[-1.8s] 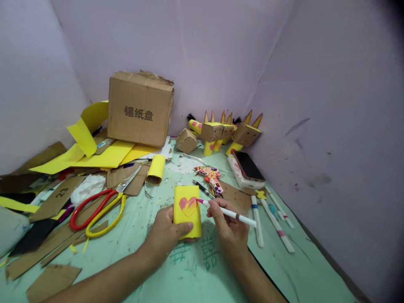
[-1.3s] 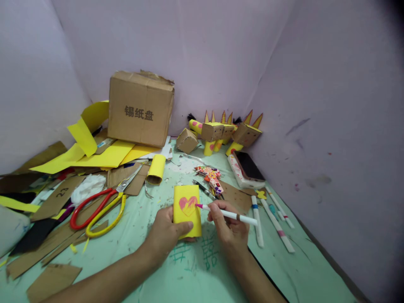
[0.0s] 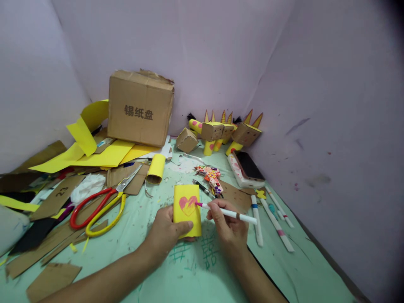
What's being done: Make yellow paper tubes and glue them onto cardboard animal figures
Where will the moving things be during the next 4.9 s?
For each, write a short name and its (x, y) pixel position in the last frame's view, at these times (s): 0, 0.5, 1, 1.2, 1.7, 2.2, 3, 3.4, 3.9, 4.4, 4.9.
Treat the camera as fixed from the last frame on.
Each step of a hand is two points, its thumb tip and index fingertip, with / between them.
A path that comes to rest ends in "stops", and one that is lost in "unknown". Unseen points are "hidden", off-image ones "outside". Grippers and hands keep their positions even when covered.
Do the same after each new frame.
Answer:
right hand: (212, 204)/(208, 209) (210, 205)/(206, 208) (210, 205)/(206, 209) (210, 206)/(206, 213) (211, 205)/(207, 212) (210, 206)/(206, 210) (206, 209)/(203, 216) (207, 209)/(203, 214) (208, 208)/(204, 214) (207, 207)/(203, 207) (206, 208)/(202, 207)

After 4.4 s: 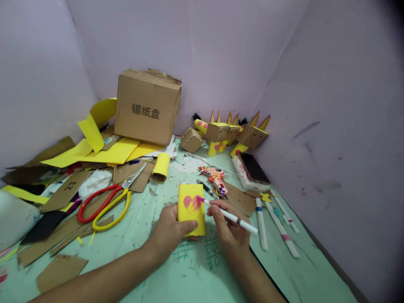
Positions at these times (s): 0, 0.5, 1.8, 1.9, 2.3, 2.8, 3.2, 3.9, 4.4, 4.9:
white marker with pink tip: (229, 215) (227, 216) (224, 216) (222, 217) (223, 218) (219, 218) (221, 217) (223, 217) (225, 214) (226, 215)
left hand: (202, 222)/(199, 213) (201, 224)/(199, 214) (202, 223)/(199, 214) (202, 223)/(199, 213) (202, 224)/(199, 214) (204, 223)/(199, 214) (202, 228)/(201, 218) (200, 232)/(202, 222) stops
right hand: (212, 208)/(207, 207) (211, 208)/(207, 207) (210, 209)/(206, 212) (208, 211)/(203, 211) (208, 210)/(203, 212) (205, 213)/(200, 212) (208, 212)/(203, 215) (211, 211)/(206, 220) (212, 210)/(206, 212) (213, 209)/(208, 214)

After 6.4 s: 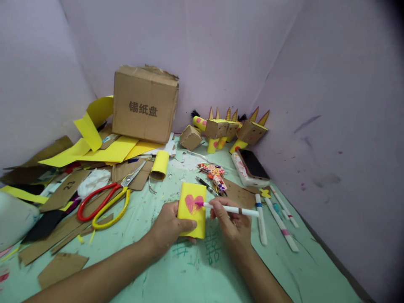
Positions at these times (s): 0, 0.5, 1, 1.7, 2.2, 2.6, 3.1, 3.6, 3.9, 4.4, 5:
yellow paper tube with pink heart: (192, 210) (192, 209) (191, 209) (190, 207) (190, 207) (191, 207) (191, 208) (192, 208) (191, 209) (187, 205) (186, 204)
white marker with pink tip: (227, 209) (229, 209) (223, 211) (225, 210) (223, 211) (222, 211) (221, 212) (220, 213) (221, 213) (241, 207) (233, 210)
left hand: (201, 225)/(199, 215) (201, 223)/(198, 213) (201, 221)/(198, 213) (200, 219)/(199, 210) (200, 219)/(198, 209) (201, 219)/(199, 211) (201, 220)/(198, 211) (202, 220)/(198, 210) (202, 221)/(198, 212) (197, 214)/(194, 207) (197, 214)/(194, 205)
right hand: (214, 203)/(210, 207) (216, 202)/(211, 207) (211, 204)/(207, 209) (212, 204)/(208, 210) (209, 205)/(206, 209) (209, 206)/(205, 209) (209, 207)/(204, 211) (207, 209)/(202, 209) (208, 209)/(203, 213) (227, 198)/(220, 202) (220, 202)/(213, 207)

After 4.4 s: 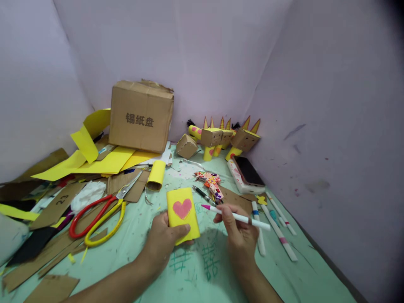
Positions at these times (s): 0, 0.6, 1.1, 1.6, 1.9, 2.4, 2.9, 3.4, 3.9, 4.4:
white marker with pink tip: (236, 216) (228, 220) (225, 223) (223, 224) (222, 224) (220, 226) (217, 229) (215, 229) (223, 223) (222, 225)
right hand: (222, 208)/(216, 211) (215, 212)/(208, 217) (211, 216)/(205, 218) (209, 216)/(204, 217) (208, 217)/(203, 218) (206, 220)/(201, 222) (202, 222)/(198, 228) (201, 222)/(197, 230) (208, 215)/(203, 219) (207, 216)/(203, 220)

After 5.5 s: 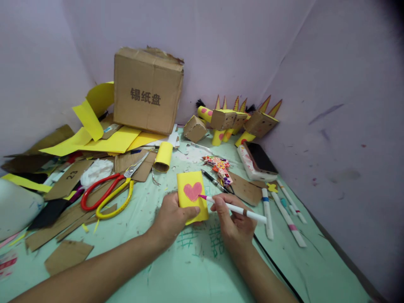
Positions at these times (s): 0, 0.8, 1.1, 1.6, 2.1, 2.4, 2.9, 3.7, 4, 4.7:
right hand: (218, 199)/(213, 203) (219, 198)/(214, 203) (216, 199)/(212, 204) (217, 199)/(213, 201) (212, 202)/(208, 207) (214, 201)/(210, 205) (215, 202)/(210, 207) (215, 205)/(209, 210) (215, 205)/(209, 211) (219, 202)/(214, 208)

